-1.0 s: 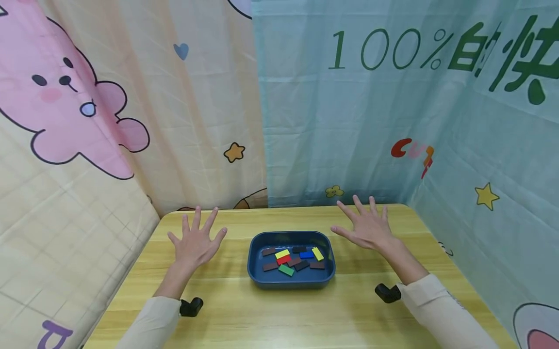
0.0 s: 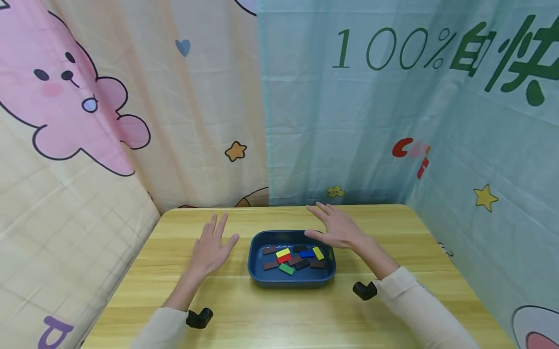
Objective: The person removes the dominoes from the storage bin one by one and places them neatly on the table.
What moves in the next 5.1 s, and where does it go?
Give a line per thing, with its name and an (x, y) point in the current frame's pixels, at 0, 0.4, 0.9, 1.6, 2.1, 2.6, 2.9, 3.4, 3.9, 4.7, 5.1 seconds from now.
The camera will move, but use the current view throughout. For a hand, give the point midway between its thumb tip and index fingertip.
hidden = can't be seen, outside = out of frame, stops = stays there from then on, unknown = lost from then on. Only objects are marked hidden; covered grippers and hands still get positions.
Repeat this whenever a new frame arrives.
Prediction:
brown domino: (270, 250) (270, 250) (270, 250) (266, 252) (271, 250) (280, 243) (287, 240) (307, 227) (334, 229) (343, 243) (342, 243)
left hand: (229, 225) (243, 244) (248, 263) stops
right hand: (305, 221) (279, 233) (266, 246) (263, 255) (267, 252) (278, 247) (287, 244) (307, 231) (332, 228) (342, 245) (343, 244)

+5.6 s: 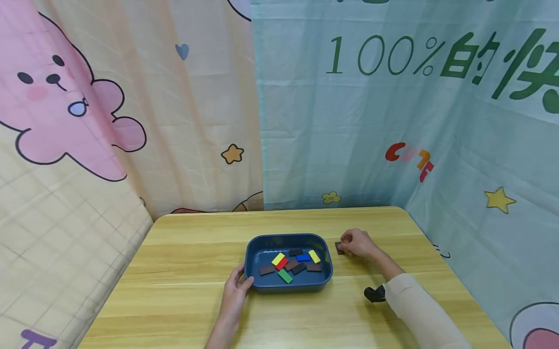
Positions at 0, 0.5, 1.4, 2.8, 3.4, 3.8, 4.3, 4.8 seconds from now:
brown domino: (266, 270) (266, 270) (266, 270) (266, 270) (265, 267) (268, 259) (275, 253) (287, 242)
right hand: (339, 246) (334, 238) (310, 234) (265, 263) (262, 269) (265, 264) (273, 258) (283, 247)

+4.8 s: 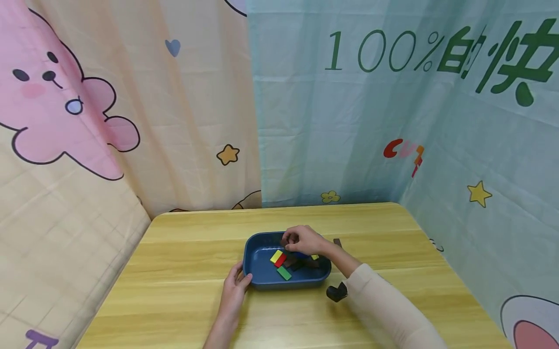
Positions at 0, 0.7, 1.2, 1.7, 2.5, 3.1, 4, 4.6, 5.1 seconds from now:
brown domino: (286, 241) (310, 228) (331, 233) (346, 241) (349, 245) stops
right hand: (282, 247) (307, 232) (329, 231) (343, 239) (346, 244) (344, 241) (312, 233) (289, 239) (275, 250)

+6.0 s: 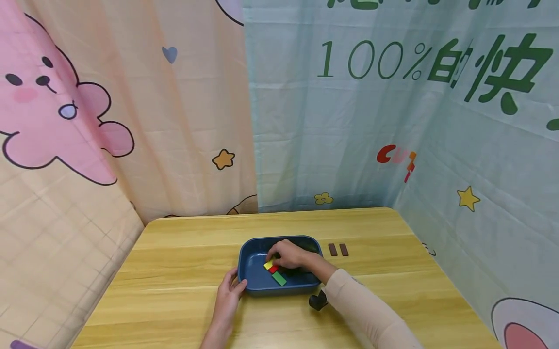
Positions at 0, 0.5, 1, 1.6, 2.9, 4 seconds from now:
yellow domino: (269, 264) (270, 260) (275, 251) (288, 243) (317, 234) (341, 237)
right hand: (266, 264) (266, 261) (272, 253) (286, 245) (316, 235) (338, 236)

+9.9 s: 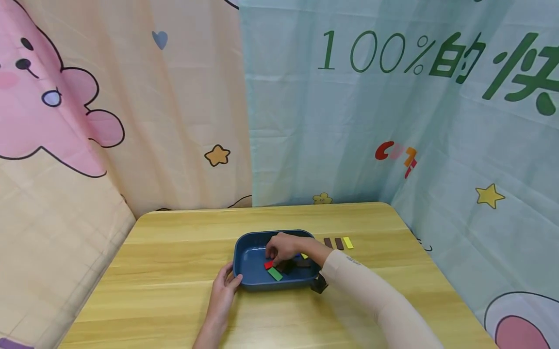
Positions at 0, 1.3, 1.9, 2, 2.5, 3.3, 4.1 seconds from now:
red domino: (270, 264) (274, 249) (289, 240) (290, 238) (305, 232) (334, 222) (353, 226)
right hand: (268, 264) (274, 252) (290, 244) (292, 243) (306, 238) (334, 225) (352, 228)

